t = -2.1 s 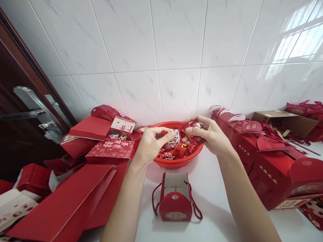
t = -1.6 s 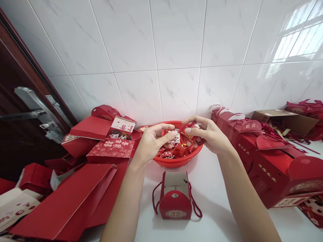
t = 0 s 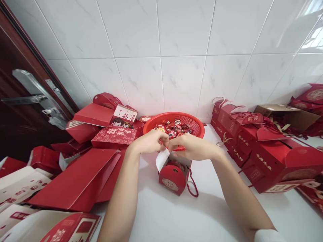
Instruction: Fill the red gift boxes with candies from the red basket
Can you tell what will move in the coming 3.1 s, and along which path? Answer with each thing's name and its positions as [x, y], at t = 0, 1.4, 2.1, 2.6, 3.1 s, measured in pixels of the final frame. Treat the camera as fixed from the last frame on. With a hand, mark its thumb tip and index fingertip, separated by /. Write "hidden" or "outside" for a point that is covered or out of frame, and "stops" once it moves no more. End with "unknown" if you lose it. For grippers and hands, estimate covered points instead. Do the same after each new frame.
small red gift box with cord handles: [175, 175] [185, 178] [188, 174] [189, 169] [190, 173]
left hand: [165, 149]/[167, 150] [180, 167]/[184, 164] [192, 173]/[183, 170] [186, 160]/[187, 154] [186, 165]/[189, 169]
right hand: [177, 152]/[173, 156] [186, 186]/[182, 159] [200, 162]/[196, 154] [199, 158]/[197, 158] [204, 160]/[202, 158]

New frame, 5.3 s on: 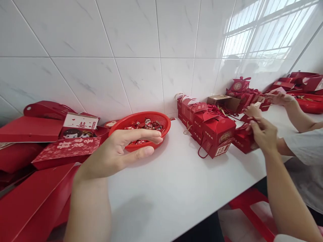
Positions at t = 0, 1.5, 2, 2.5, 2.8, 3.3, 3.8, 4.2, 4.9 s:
small red gift box with cord handles: [246, 138] [229, 147] stops
red gift bag with oval window: [30, 202] [30, 202] [60, 193] [66, 177] [111, 154] [140, 164] [153, 168] stops
bunch of red and gold candy packets: hidden hidden hidden hidden hidden hidden hidden [146, 134] [139, 125]
right hand: [249, 118]/[250, 120] [91, 175]/[72, 174] [74, 168]/[61, 168] [80, 143]/[79, 142] [124, 123]/[125, 128] [127, 137]/[130, 137] [155, 145]/[148, 132] [147, 143]/[146, 137] [141, 126]/[145, 127]

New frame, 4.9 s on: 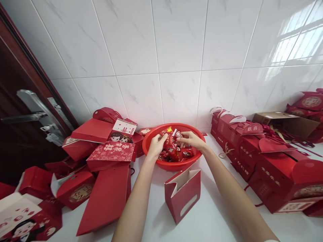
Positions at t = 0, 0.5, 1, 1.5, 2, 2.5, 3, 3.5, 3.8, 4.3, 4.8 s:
bunch of red and gold candy packets: [173, 138] [173, 138] [177, 138] [181, 135] [184, 135] [185, 134] [187, 132] [188, 131] stops
left hand: [171, 133]/[165, 140] [169, 131]/[164, 139] [174, 133]/[173, 139] [167, 129]/[165, 134] [171, 138]/[167, 129] [172, 140]/[179, 135] [178, 157]/[174, 150] [177, 159]/[180, 152] [176, 142]/[171, 149] [172, 132]/[170, 140] [169, 152]/[172, 148]
right hand: [175, 140]/[177, 141] [176, 140]/[178, 141] [178, 136]/[178, 140] [181, 131]/[184, 135] [182, 128]/[182, 131] [182, 138]/[182, 132] [184, 134]/[187, 130] [184, 131]/[187, 130] [186, 130]/[187, 129] [185, 130]/[185, 129] [186, 131]/[188, 130]

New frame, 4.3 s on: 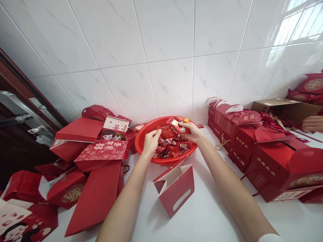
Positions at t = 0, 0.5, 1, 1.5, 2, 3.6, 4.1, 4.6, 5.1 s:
bunch of red and gold candy packets: [179, 125] [182, 125] [181, 126] [181, 126] [179, 127] [182, 125] [183, 122] [188, 119] [187, 121]
red candy packet with white floral pattern: hidden hidden [163, 143] [167, 136] [169, 140] hidden hidden [169, 129] [166, 131]
left hand: [163, 127]/[162, 135] [163, 148]/[166, 143] [165, 146]/[162, 146] [167, 133]/[167, 135] [171, 133]/[171, 132] [173, 142]/[175, 139] [179, 149]/[181, 147] [172, 136]/[171, 128] [172, 138]/[169, 130]
right hand: [177, 124]/[177, 122] [178, 125]/[181, 124] [177, 126]/[181, 125] [177, 126]/[182, 126] [176, 127]/[177, 123] [183, 123]/[182, 118] [184, 121]/[186, 117] [189, 118]/[190, 116] [187, 119]/[188, 118]

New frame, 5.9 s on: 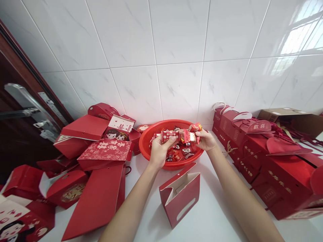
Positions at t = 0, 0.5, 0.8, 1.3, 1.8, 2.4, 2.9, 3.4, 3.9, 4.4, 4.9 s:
left hand: [178, 137]/[174, 134] [174, 133]/[172, 131] [172, 134]/[166, 130] [173, 135]/[167, 130] [170, 133]/[167, 131] [169, 137]/[170, 135] [170, 160]/[175, 149] unknown
right hand: [193, 133]/[190, 129] [194, 135]/[191, 131] [194, 138]/[191, 136] [192, 137]/[185, 135] [191, 136]/[186, 133] [187, 129]/[189, 127] [186, 129]/[188, 128] [184, 130]/[186, 128] [186, 129]/[187, 128] [186, 129]/[187, 127] [185, 128]/[185, 126]

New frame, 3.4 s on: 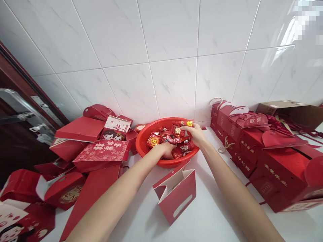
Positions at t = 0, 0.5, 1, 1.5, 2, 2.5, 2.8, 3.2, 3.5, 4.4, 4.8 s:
red gift bag with oval window: [176, 195] [176, 195] [176, 195] [176, 195] [176, 195] [178, 197] [171, 193] [176, 185] [178, 183] [177, 187] [175, 187]
bunch of red and gold candy packets: [183, 128] [183, 128] [184, 128] [182, 126] [192, 123] [195, 155] [177, 156] [175, 154] [177, 139] [175, 165] [169, 170]
right hand: [180, 128]/[181, 126] [181, 127]/[182, 126] [181, 127]/[182, 125] [179, 126]/[180, 124] [183, 125]/[188, 118] [191, 161]/[192, 154] [179, 159]/[175, 156] [171, 159]/[171, 154] [166, 147]/[171, 143] [173, 170]/[178, 168] [164, 180]/[168, 174]

